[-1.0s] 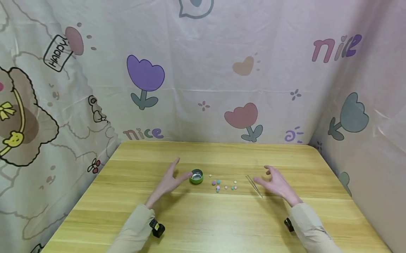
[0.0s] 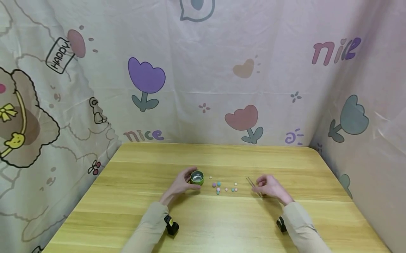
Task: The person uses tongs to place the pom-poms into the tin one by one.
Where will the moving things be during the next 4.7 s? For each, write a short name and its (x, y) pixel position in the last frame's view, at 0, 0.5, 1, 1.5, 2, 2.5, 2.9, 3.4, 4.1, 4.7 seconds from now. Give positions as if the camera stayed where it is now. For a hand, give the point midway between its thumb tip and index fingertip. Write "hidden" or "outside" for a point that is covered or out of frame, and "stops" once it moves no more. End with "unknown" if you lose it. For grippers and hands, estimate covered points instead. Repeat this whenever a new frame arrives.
metal tongs: (255, 187) (255, 187) (254, 186) (254, 184) (254, 182) (253, 180) (250, 181) (249, 183) stops
right hand: (252, 189) (251, 190) (252, 190) (251, 189) (251, 186) (248, 184) (246, 184) (245, 186) stops

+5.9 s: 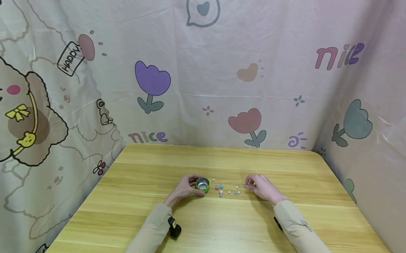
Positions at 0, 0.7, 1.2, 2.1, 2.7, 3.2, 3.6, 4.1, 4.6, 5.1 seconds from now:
metal tongs: (248, 186) (248, 186) (248, 186) (240, 182) (226, 180) (218, 180) (217, 180) (217, 181) (220, 182) (227, 183)
white pom-pom: (237, 187) (237, 187) (237, 186) (228, 182) (216, 181) (207, 182) hidden hidden hidden hidden
right hand: (244, 189) (244, 189) (244, 189) (235, 185) (221, 183) (213, 184) (212, 184) (212, 185) (215, 185) (222, 187)

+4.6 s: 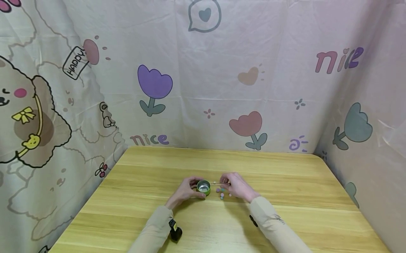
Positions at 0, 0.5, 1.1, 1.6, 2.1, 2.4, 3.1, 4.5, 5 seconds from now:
metal tongs: (221, 184) (228, 185) (240, 188) (248, 191) stops
right hand: (216, 188) (224, 190) (237, 192) (245, 195) stops

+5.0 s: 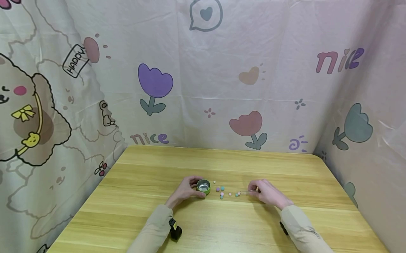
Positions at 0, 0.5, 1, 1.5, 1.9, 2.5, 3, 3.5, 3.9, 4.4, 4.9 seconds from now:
metal tongs: (249, 192) (248, 191) (242, 189) (234, 187) (227, 184) (219, 182) (216, 181) (215, 182) (216, 182) (217, 182) (220, 183)
pale pink pom-pom: (239, 193) (236, 191) (230, 190) (222, 187) (216, 185) (208, 184) (206, 184) hidden hidden hidden hidden
right hand: (247, 196) (244, 195) (238, 192) (230, 189) (222, 188) (214, 185) (210, 184) (211, 186) (211, 186) (212, 186) (216, 187)

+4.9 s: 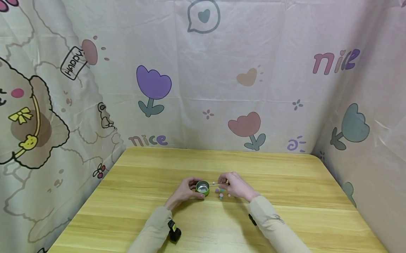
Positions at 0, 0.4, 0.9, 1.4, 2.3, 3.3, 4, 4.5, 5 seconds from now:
metal tongs: (219, 183) (226, 186) (235, 187) (245, 190) stops
right hand: (215, 188) (222, 189) (233, 192) (242, 195) (243, 198) (242, 199) (242, 198) (242, 198) (241, 195)

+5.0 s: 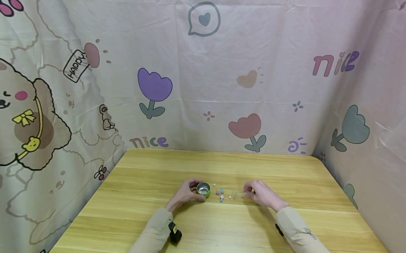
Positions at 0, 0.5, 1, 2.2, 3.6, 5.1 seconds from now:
metal tongs: (246, 193) (243, 188) (240, 184) (221, 180) (214, 185) (224, 187)
mint green pom-pom: (235, 195) (233, 190) (229, 186) (210, 183) (207, 189) hidden
right hand: (242, 197) (240, 192) (236, 188) (217, 184) (210, 189) (221, 192)

